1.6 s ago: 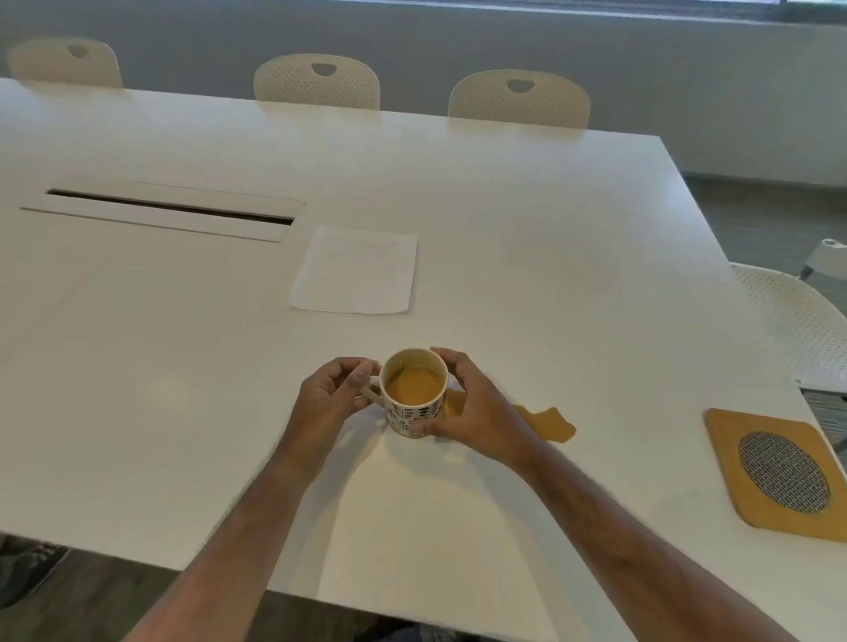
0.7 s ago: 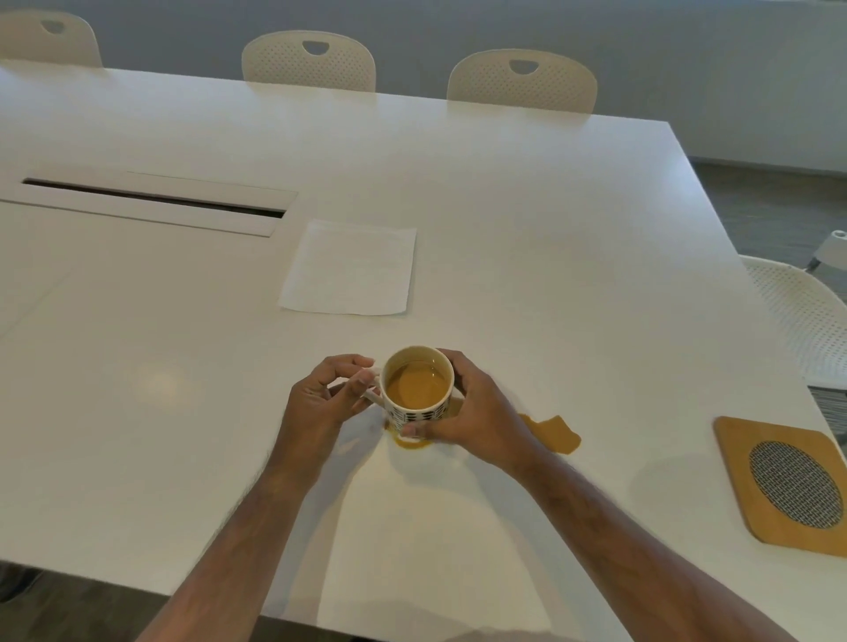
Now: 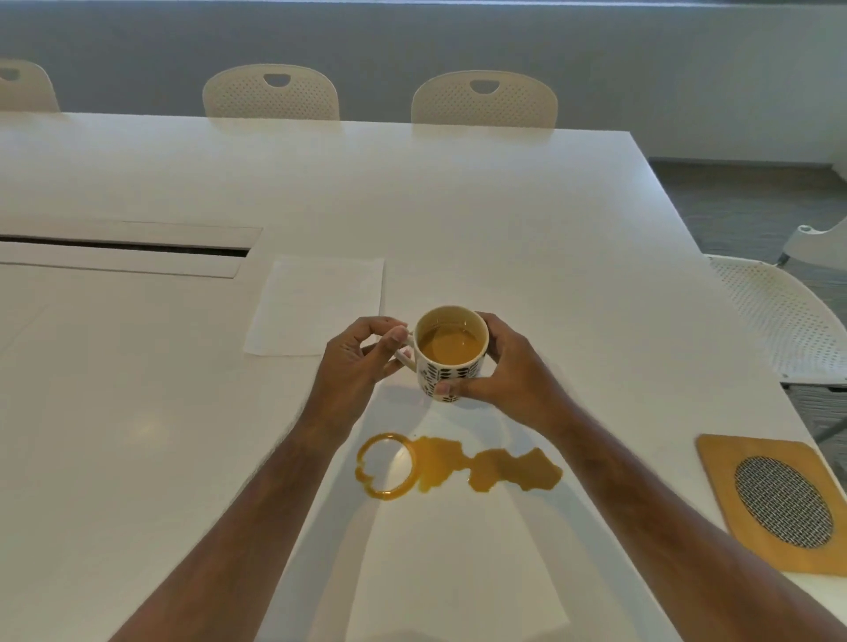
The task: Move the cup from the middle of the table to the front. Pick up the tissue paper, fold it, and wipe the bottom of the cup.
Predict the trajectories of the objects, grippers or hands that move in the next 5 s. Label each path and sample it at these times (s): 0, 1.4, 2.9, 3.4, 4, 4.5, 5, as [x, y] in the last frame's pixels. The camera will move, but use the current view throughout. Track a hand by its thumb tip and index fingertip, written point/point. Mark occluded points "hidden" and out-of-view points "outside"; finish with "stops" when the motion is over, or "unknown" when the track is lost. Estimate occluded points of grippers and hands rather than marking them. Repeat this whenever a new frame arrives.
white mug with black leaf pattern: [449, 353] [526, 231] [511, 231] stops
left hand: [399, 331]/[402, 333] [493, 214]/[491, 226] [482, 213]/[481, 227] [476, 214]/[471, 218] [437, 283]/[431, 259] [398, 342]/[364, 317] [362, 337]/[357, 340]
right hand: [435, 385]/[455, 315] [518, 254]/[530, 215] [508, 252]/[512, 223] [511, 250]/[521, 226] [527, 271]/[549, 251] [513, 340]/[543, 301] [503, 372]/[529, 329]

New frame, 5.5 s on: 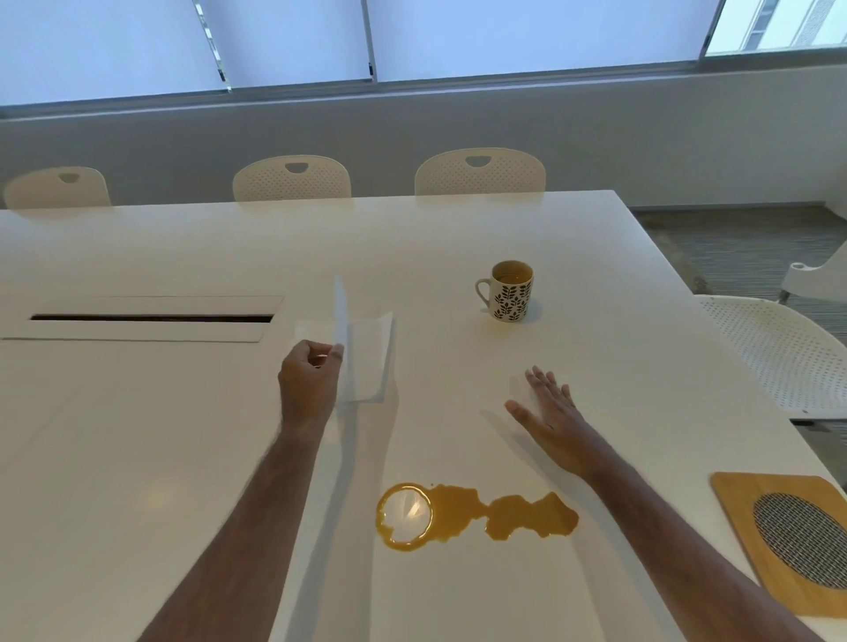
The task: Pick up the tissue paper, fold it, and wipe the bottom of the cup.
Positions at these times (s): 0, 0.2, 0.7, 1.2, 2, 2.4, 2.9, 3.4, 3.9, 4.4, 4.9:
white tissue paper: [340, 338] [331, 337] [411, 373] [446, 362] [466, 370] [469, 400] [468, 402] [463, 409] [488, 440] [500, 448] [493, 437]
left hand: [337, 348]/[334, 359] [321, 328]/[320, 338] [387, 301]/[388, 301] [388, 316]/[363, 303] [407, 365]/[407, 358] [403, 371]/[403, 364] [410, 354]/[406, 364] [417, 367]/[403, 346] [450, 387]/[439, 356] [473, 397]/[471, 393] [438, 386]/[442, 390]
right hand: [509, 405]/[527, 370] [488, 398]/[510, 358] [409, 376]/[427, 336] [475, 353]/[475, 324] [516, 371]/[509, 348] [531, 379]/[519, 374] [529, 375]/[521, 371] [551, 362]/[520, 358] [487, 389]/[479, 396] [476, 402]/[473, 405] [498, 395]/[494, 398]

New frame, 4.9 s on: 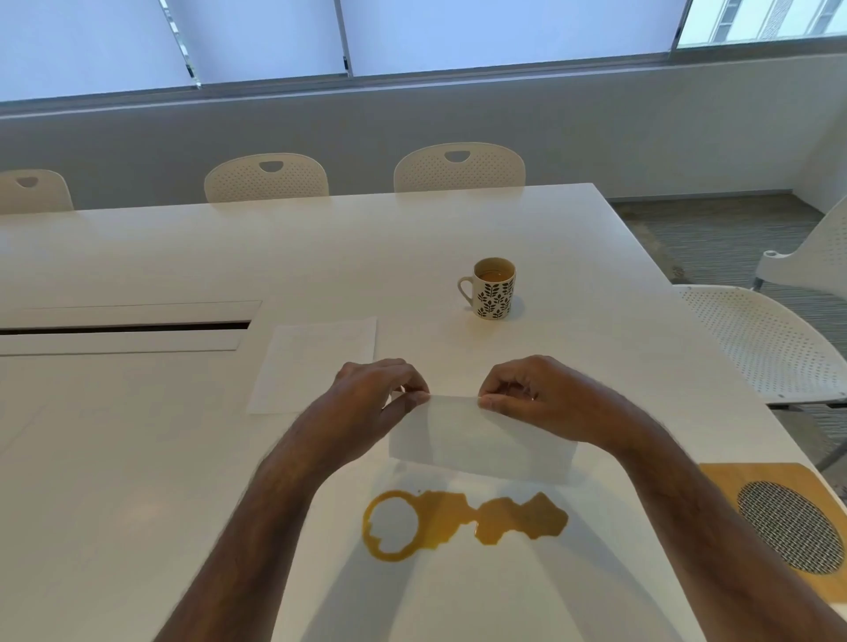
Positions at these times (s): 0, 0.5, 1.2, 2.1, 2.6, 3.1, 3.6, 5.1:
white tissue paper: [479, 441] [460, 422] [475, 389] [480, 430] [478, 428] [491, 394] [533, 337] [518, 269]
left hand: [421, 392]/[425, 396] [394, 378]/[397, 388] [419, 387]/[425, 372] [433, 394]/[452, 390] [458, 398]/[449, 383] [465, 378]/[456, 373] [447, 308]/[450, 308] [460, 274]/[463, 281]
right hand: [482, 398]/[479, 402] [546, 375]/[538, 381] [491, 391]/[496, 363] [497, 411]/[484, 404] [502, 386]/[494, 368] [492, 392]/[489, 372] [542, 339]/[540, 327] [521, 271]/[501, 265]

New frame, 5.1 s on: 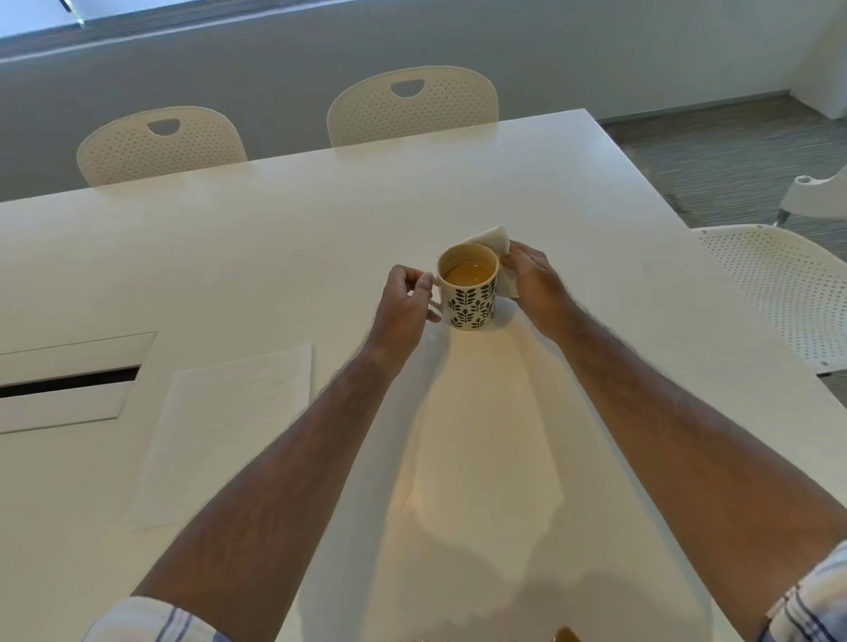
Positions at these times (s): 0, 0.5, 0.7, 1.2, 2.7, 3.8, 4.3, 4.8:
white mug with black leaf pattern: [467, 287] [467, 287] [466, 286] [467, 286] [467, 288] [466, 288] [465, 273] [467, 261]
white tissue paper: [502, 258] [504, 277] [503, 285] [524, 279] [523, 282] [553, 285] [541, 294] [475, 321]
left hand: [419, 275]/[424, 282] [423, 276]/[426, 284] [423, 274]/[428, 282] [425, 274]/[431, 282] [425, 275]/[433, 287] [426, 278]/[434, 294] [420, 264]/[426, 284] [424, 253]/[433, 274]
right hand: [505, 260]/[476, 255] [505, 293]/[488, 283] [495, 312]/[493, 292] [514, 314]/[530, 280] [508, 318]/[509, 290] [552, 296]/[547, 289] [534, 312]/[530, 297] [469, 315]/[467, 287]

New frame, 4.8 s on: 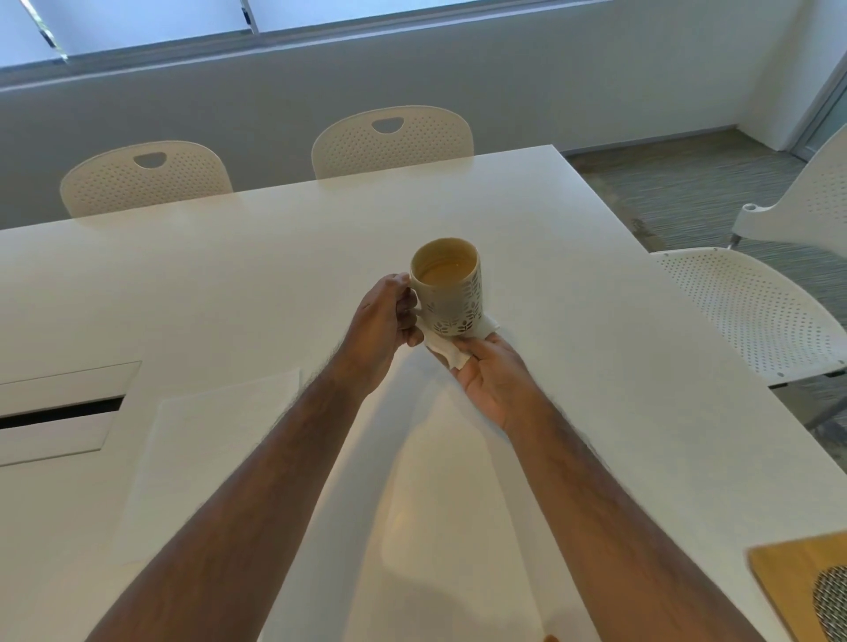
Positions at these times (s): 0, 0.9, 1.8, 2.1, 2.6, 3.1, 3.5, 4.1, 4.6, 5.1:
white mug with black leaf pattern: [447, 287] [449, 286] [433, 281] [424, 283] [425, 278] [427, 286] [428, 292] [433, 290] [442, 297] [442, 302]
white tissue paper: [457, 343] [483, 325] [513, 313] [468, 305] [437, 353] [489, 315] [474, 323] [455, 347] [447, 387] [474, 351]
left hand: [407, 281]/[416, 300] [402, 277]/[413, 294] [387, 277]/[392, 296] [381, 281]/[386, 300] [385, 277]/[391, 291] [387, 287]/[397, 295] [391, 292]/[400, 302] [394, 290]/[401, 301] [404, 294]/[410, 306] [405, 300]/[412, 311]
right hand: [451, 338]/[449, 311] [473, 336]/[469, 306] [512, 338]/[501, 310] [463, 319]/[452, 313] [444, 360]/[428, 346] [522, 322]/[494, 318] [493, 332]/[478, 334] [467, 360]/[449, 346] [474, 393]/[438, 391] [496, 361]/[470, 355]

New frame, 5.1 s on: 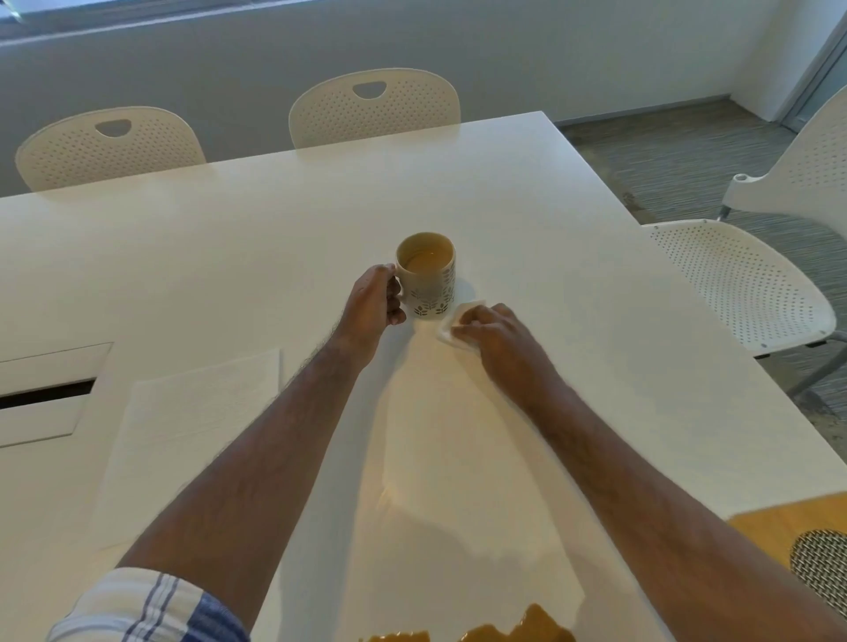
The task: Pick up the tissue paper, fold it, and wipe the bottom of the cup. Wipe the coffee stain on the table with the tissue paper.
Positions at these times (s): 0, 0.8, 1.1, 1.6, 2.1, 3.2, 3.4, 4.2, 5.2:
white tissue paper: [459, 326] [430, 338] [403, 391] [460, 434] [499, 475] [526, 639] outside outside outside
left hand: [388, 274]/[395, 285] [391, 277]/[396, 286] [386, 270]/[399, 289] [367, 333]/[364, 314] [306, 435]/[314, 405] outside/[225, 620] outside/[214, 638] outside/[211, 641] outside
right hand: [481, 335]/[455, 330] [450, 345]/[428, 338] [429, 389]/[400, 385] [485, 436]/[454, 435] [520, 485]/[506, 472] outside outside outside outside

